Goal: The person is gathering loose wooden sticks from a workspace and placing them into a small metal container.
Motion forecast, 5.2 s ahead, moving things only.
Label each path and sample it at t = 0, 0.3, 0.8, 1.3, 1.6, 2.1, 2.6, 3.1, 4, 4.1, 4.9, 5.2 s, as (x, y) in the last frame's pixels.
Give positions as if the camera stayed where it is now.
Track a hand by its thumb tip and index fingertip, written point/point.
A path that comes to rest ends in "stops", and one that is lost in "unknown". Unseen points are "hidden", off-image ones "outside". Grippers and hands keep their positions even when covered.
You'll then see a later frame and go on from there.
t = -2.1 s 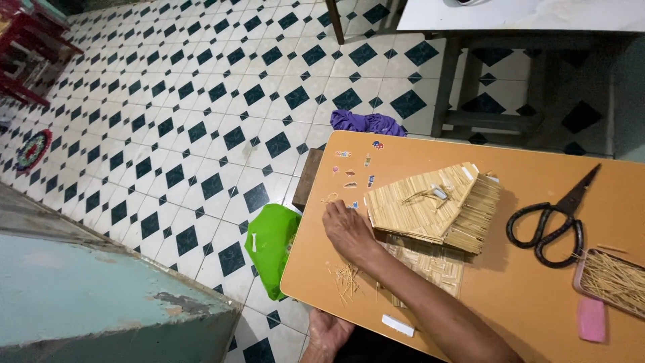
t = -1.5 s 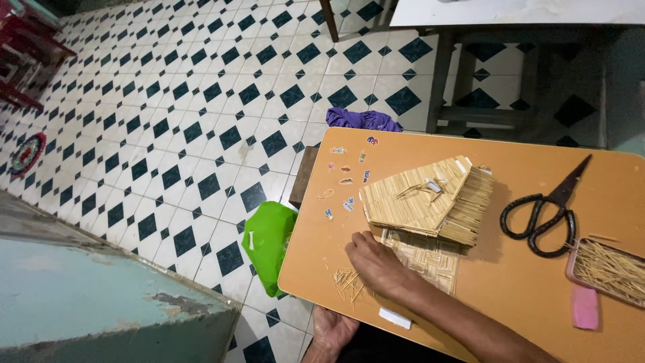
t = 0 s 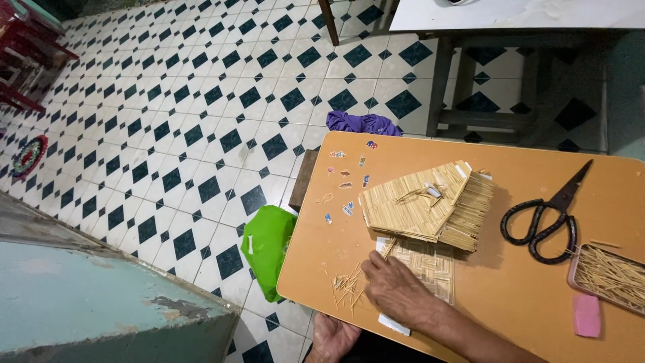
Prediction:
bunch of loose wooden stick scraps: (349, 287) (345, 288) (341, 291) (340, 295) (339, 298) (338, 302) (341, 288) (350, 281) (350, 281) (350, 281) (343, 280) (342, 280)
left hand: (331, 293)/(345, 282) (330, 296)/(344, 284) (332, 303)/(343, 288) (333, 304)/(339, 293) (333, 305)/(337, 293) (332, 308)/(348, 305) (323, 328)/(342, 339) (348, 306)/(360, 327) (312, 293)/(314, 289) (325, 302)/(321, 300) (333, 295)/(331, 294) (349, 304)/(334, 307)
right hand: (373, 290)/(385, 296) (368, 291)/(372, 300) (364, 275)/(353, 277) (343, 297)/(325, 290) (340, 299)/(342, 299) (343, 281)/(332, 284) (350, 291)/(344, 280) (614, 264)/(612, 260) (446, 301)/(435, 285) (377, 307)/(370, 303) (366, 279)/(350, 276) (358, 293)/(348, 275)

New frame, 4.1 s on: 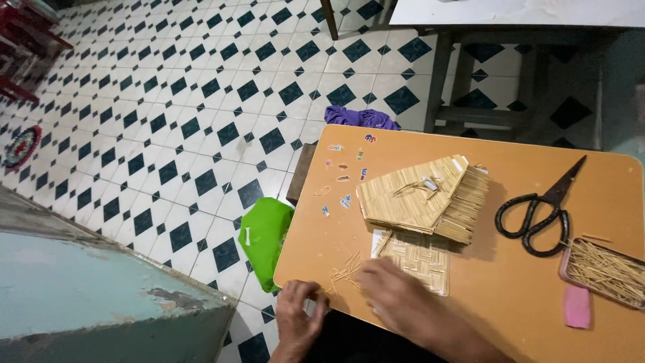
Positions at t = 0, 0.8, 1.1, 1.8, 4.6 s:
bunch of loose wooden stick scraps: (346, 272) (340, 271) (339, 271) hidden (299, 334)
left hand: (321, 291)/(318, 289) (330, 285)/(328, 284) (346, 294)/(331, 297) (323, 309)/(339, 303) (297, 316)/(295, 317)
right hand: (373, 296)/(366, 292) (362, 270)/(347, 267) (354, 284)/(345, 266) (336, 284)/(329, 263) (332, 326)/(329, 315)

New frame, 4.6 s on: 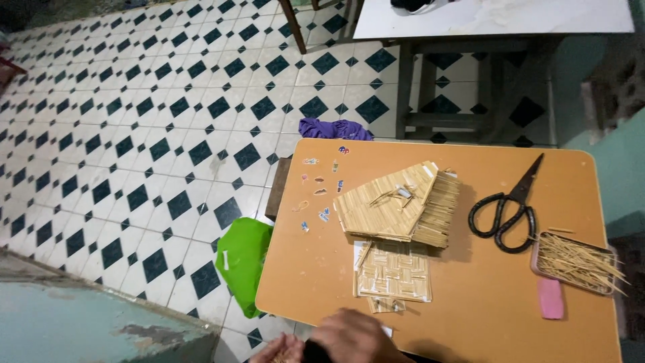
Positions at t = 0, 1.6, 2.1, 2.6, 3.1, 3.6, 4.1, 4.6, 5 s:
bunch of loose wooden stick scraps: (285, 357) hidden (575, 360) (564, 362) (569, 336) (573, 323) (616, 355) outside outside
few long thin wooden sticks: hidden hidden (603, 357) (589, 355) (608, 332) (597, 315) (618, 318) (504, 287) (405, 260)
left hand: (282, 338)/(280, 339) (593, 338)/(642, 310) (583, 330)/(592, 315) (553, 334)/(564, 328) (571, 313)/(583, 308) (582, 311)/(557, 301) (598, 316)/(590, 309) (522, 230)/(521, 236) (410, 271)/(415, 275)
right hand: (315, 349)/(311, 338) (586, 330)/(631, 300) (606, 339)/(582, 313) (593, 334)/(575, 315) (594, 312)/(582, 293) (593, 293)/(574, 272) (604, 306)/(593, 285) outside outside

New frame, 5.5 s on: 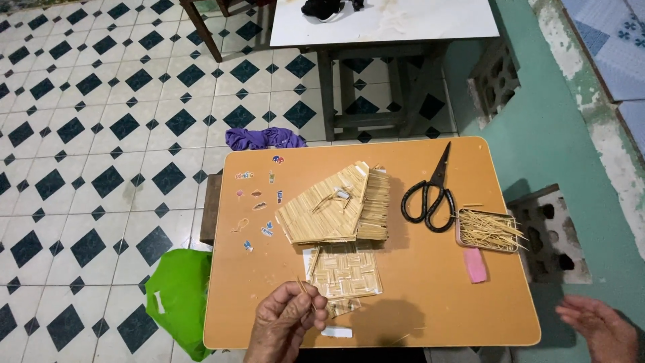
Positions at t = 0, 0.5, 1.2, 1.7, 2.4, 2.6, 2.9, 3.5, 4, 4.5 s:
few long thin wooden sticks: (303, 290) (285, 291) (280, 293) (286, 293) (358, 308) (349, 289) (357, 281) (387, 266) (388, 243) (374, 246)
left hand: (310, 297)/(314, 295) (292, 300)/(297, 296) (287, 302)/(291, 300) (293, 301)/(297, 298) (345, 310)/(349, 308) (356, 303)/(356, 303) (362, 297)/(366, 294) (384, 281)/(390, 279) (379, 257)/(385, 252) (355, 243)/(363, 240)
right hand: (584, 308)/(571, 301) (429, 329)/(428, 321) (478, 323)/(477, 320) (499, 305)/(504, 298) (413, 345)/(413, 344) (487, 320)/(491, 310) (573, 312)/(582, 301) (385, 274)/(385, 259) (382, 247)/(386, 240) (417, 251)/(423, 248)

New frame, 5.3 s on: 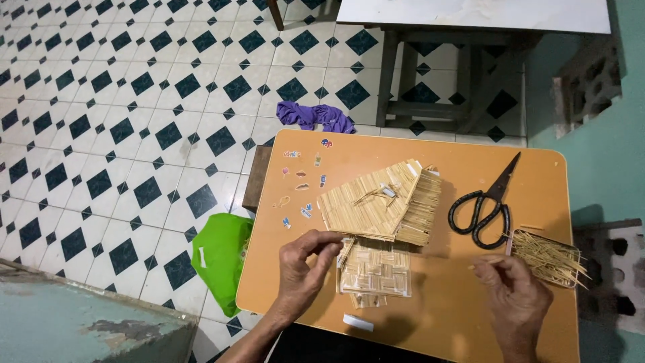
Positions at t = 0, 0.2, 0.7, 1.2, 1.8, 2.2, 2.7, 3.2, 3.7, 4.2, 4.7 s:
few long thin wooden sticks: (348, 243) (354, 244) (398, 279) (395, 277) (371, 264) (320, 261) (311, 254) hidden hidden hidden hidden
left hand: (339, 243)/(344, 239) (343, 248)/(350, 245) (398, 281)/(399, 276) (399, 279)/(395, 280) (365, 263)/(369, 266) (319, 263)/(320, 267) (307, 263)/(306, 259) (349, 251)/(340, 258) (348, 245)/(341, 252) (330, 248)/(322, 254) (337, 248)/(329, 254)
right hand: (479, 262)/(480, 261) (465, 255)/(467, 251) (399, 284)/(402, 281) (396, 282)/(399, 274) (406, 277)/(406, 262) (423, 277)/(420, 272) (370, 261)/(361, 261) (382, 268)/(378, 263) (388, 265)/(391, 261) (395, 266)/(393, 264) (395, 270)/(395, 267)

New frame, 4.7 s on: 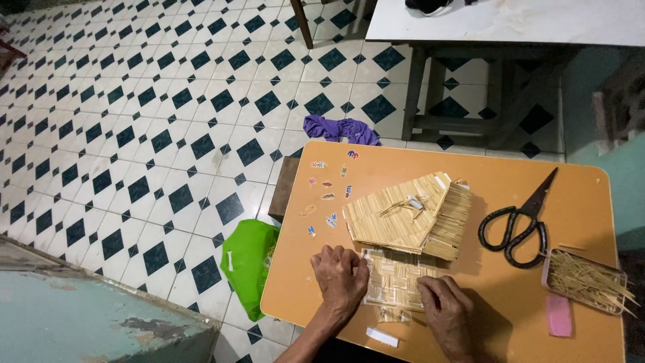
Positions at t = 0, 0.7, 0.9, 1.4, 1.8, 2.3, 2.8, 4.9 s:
left hand: (362, 258)/(354, 264) (361, 255)/(354, 261) (359, 253)/(353, 265) (364, 306)/(354, 274) (364, 305)/(358, 271) (364, 302)/(359, 271) (366, 302)/(360, 269) outside
right hand: (420, 284)/(420, 281) (424, 283)/(423, 284) (424, 283)/(424, 285) (449, 291)/(449, 286) (437, 295)/(437, 275) (430, 297)/(434, 277) (428, 300)/(432, 281) (424, 317)/(429, 301)

